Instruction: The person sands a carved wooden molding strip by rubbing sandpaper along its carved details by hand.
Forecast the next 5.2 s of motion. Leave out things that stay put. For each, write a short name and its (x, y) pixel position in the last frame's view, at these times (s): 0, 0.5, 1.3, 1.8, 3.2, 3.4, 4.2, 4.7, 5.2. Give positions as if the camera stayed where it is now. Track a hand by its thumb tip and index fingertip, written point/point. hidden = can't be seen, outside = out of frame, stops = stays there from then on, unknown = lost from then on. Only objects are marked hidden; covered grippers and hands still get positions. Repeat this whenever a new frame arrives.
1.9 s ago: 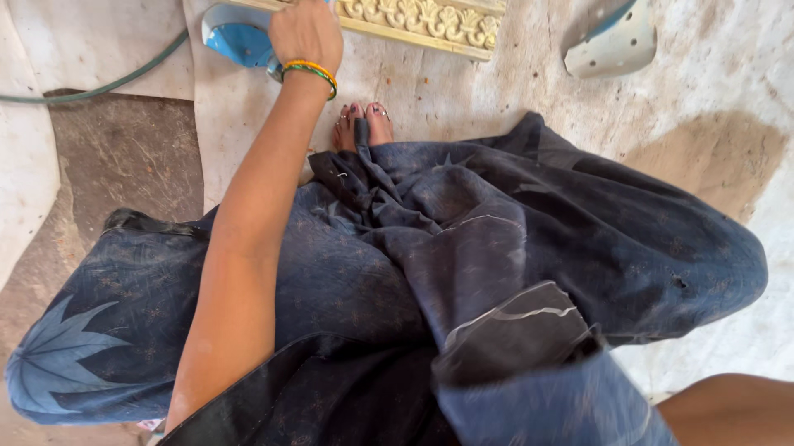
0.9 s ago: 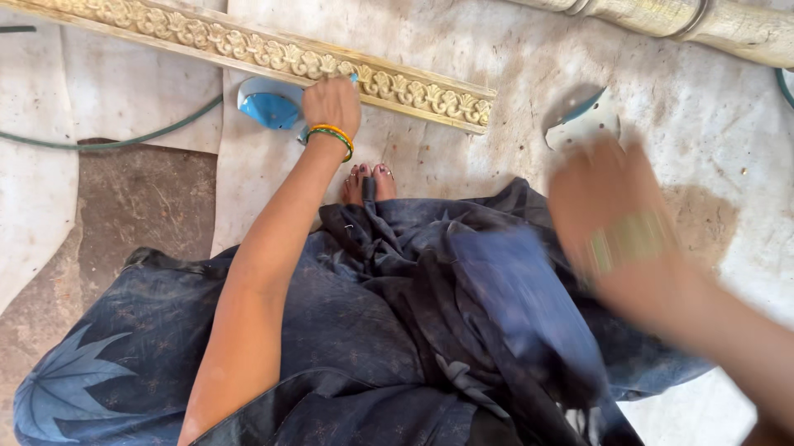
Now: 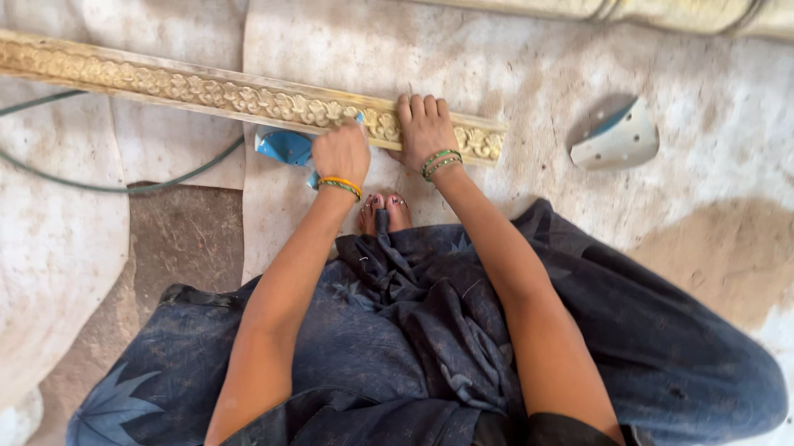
folded blue sandpaper piece: (355, 121) (354, 119) (355, 122) (341, 124) (344, 132) (350, 129) (347, 131) (348, 132) (304, 127)
left hand: (361, 126)/(349, 133) (358, 127)/(350, 132) (361, 129)/(348, 135) (345, 128)/(331, 129) (346, 136)/(328, 134) (347, 133)/(331, 134) (348, 138)/(329, 136) (343, 140)/(327, 141) (299, 135)/(293, 139)

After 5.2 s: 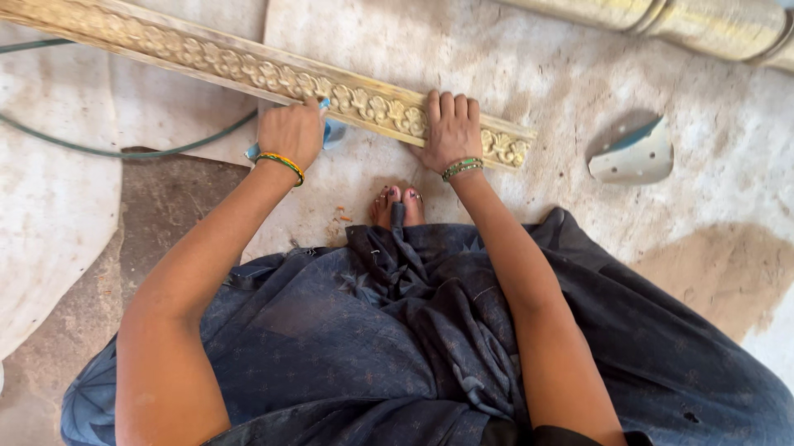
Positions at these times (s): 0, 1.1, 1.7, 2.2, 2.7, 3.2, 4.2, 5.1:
carved wooden molding strip: (273, 77) (259, 54) (259, 54) (259, 54) (256, 35) (243, 37) (247, 46) (246, 38)
folded blue sandpaper piece: (320, 107) (352, 106) (341, 101) (305, 70) (321, 71) (324, 59) (293, 113) (342, 65)
left hand: (314, 115)/(307, 118) (330, 65)/(350, 70) (353, 105)/(345, 99) (298, 83)/(300, 48) (328, 84)/(330, 52) (332, 78)/(327, 44) (337, 74)/(333, 69) (342, 82)/(339, 65)
right hand: (404, 142)/(436, 90) (343, 118)/(353, 121) (354, 162)/(361, 137) (365, 100)/(380, 75) (410, 80)/(430, 70) (408, 78)/(429, 69) (407, 85)/(429, 71) (414, 85)/(436, 68)

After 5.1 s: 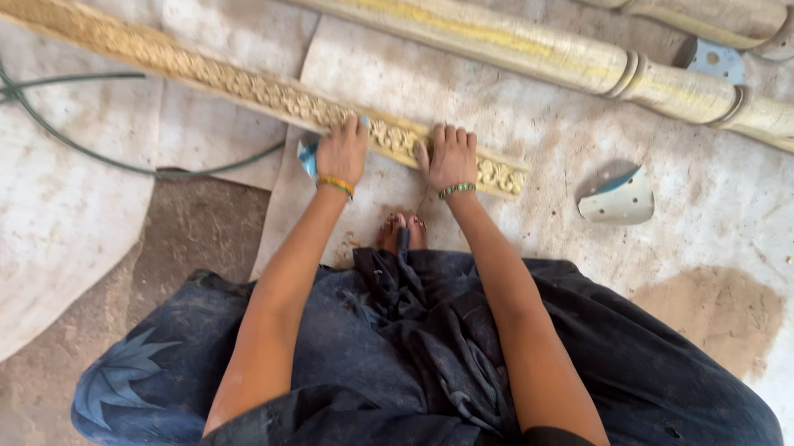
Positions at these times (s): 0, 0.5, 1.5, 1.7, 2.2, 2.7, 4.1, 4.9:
folded blue sandpaper piece: (360, 125) (318, 153) (308, 159) (387, 181) (327, 117) (326, 108) (434, 146) (380, 121)
left hand: (358, 139)/(357, 125) (362, 135)/(355, 123) (345, 124)/(340, 122) (429, 155)/(425, 152) (367, 129)/(376, 127) (374, 130)/(376, 130) (479, 168)/(486, 160) (428, 141)/(431, 144)
right hand: (420, 146)/(440, 134) (426, 145)/(441, 134) (436, 153)/(440, 137) (436, 149)/(439, 136) (494, 145)/(499, 161) (493, 144)/(498, 159) (512, 140)/(503, 154) (572, 156)/(537, 144)

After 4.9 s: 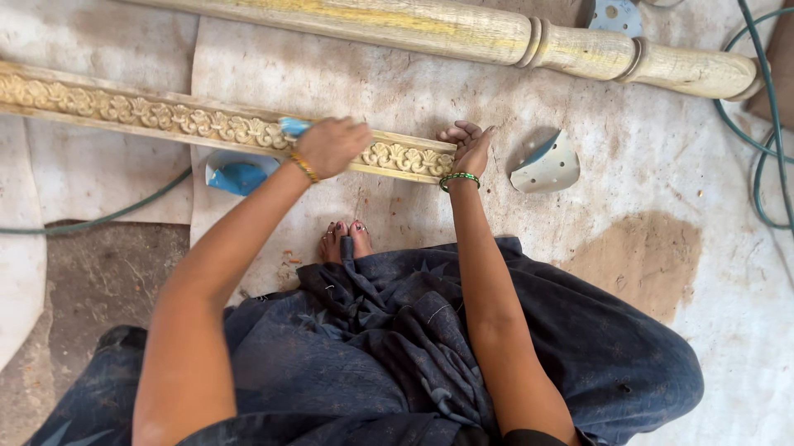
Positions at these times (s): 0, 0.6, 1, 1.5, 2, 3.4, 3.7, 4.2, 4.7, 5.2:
carved wooden molding strip: (201, 123) (205, 124) (204, 120) (203, 122) (181, 126) (246, 165) (279, 160) (296, 170) (299, 179) (305, 173)
folded blue sandpaper piece: (299, 129) (307, 129) (363, 135) (218, 140) (196, 173) (173, 163) (191, 163) (212, 173) (246, 173) (250, 185)
left hand: (354, 141)/(357, 143) (362, 147)/(365, 146) (415, 156)/(418, 156) (285, 134)/(284, 138) (249, 134)/(249, 129) (176, 160)/(166, 156) (245, 174)/(253, 172) (266, 183)/(278, 176) (299, 198)/(295, 194) (311, 190)/(308, 190)
right hand: (494, 129)/(460, 124) (497, 130)/(458, 124) (473, 120)/(446, 128) (421, 130)/(435, 140) (388, 132)/(399, 130) (457, 226)/(459, 172) (372, 217)/(377, 146) (385, 214)/(378, 156) (387, 215)/(382, 161) (386, 213)/(381, 161)

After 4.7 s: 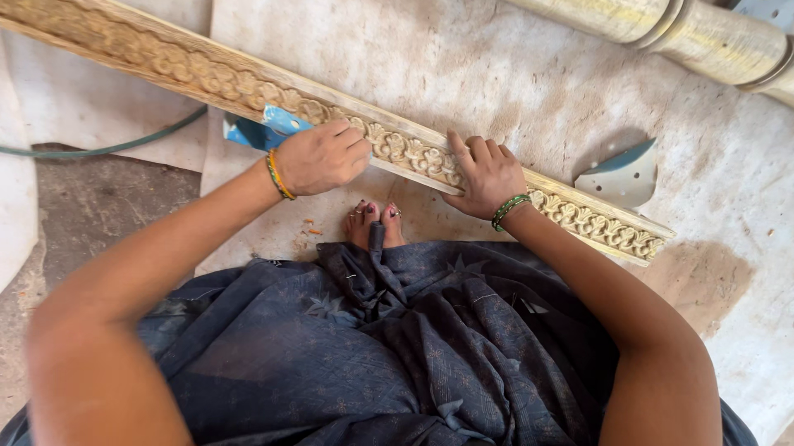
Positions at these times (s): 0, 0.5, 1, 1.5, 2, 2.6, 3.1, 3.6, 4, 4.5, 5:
folded blue sandpaper piece: (289, 124) (292, 141) (295, 130) (304, 123) (285, 121) (294, 167) (283, 155) (297, 134) (295, 136) (263, 116) (217, 128)
left hand: (353, 167)/(348, 161) (367, 158)/(364, 156) (371, 162)/(368, 158) (376, 163)/(370, 162) (352, 162)/(347, 156) (374, 165)/(368, 162) (367, 151)/(363, 144) (368, 171)/(364, 166) (368, 168)/(362, 165) (337, 152)/(333, 149) (303, 149)/(298, 146)

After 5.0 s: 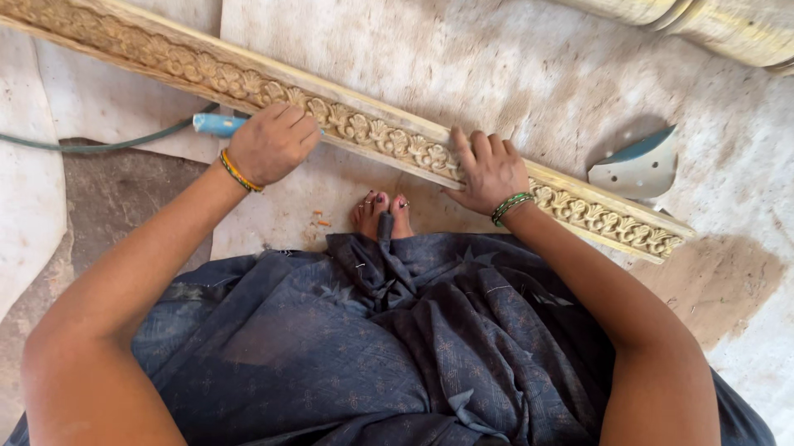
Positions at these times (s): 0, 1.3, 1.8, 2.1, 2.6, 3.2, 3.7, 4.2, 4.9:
carved wooden molding strip: (357, 128) (364, 124) (364, 125) (362, 128) (359, 122) (361, 122) (365, 124) (364, 117) (346, 102)
folded blue sandpaper piece: (222, 125) (243, 110) (259, 133) (258, 146) (241, 114) (241, 118) (262, 123) (213, 112) (172, 102)
left hand: (307, 145)/(303, 141) (327, 139)/(321, 140) (340, 150)/(333, 149) (342, 151)/(337, 151) (326, 138)/(321, 139) (327, 144)/(322, 141) (344, 146)/(340, 144) (306, 129)/(299, 129) (259, 98)/(257, 98)
right hand: (447, 191)/(458, 125) (450, 189)/(460, 123) (448, 191)/(463, 121) (452, 188)/(461, 122) (454, 189)/(460, 123) (451, 185)/(460, 121) (453, 186)/(465, 118) (458, 183)/(468, 114) (464, 177)/(478, 107)

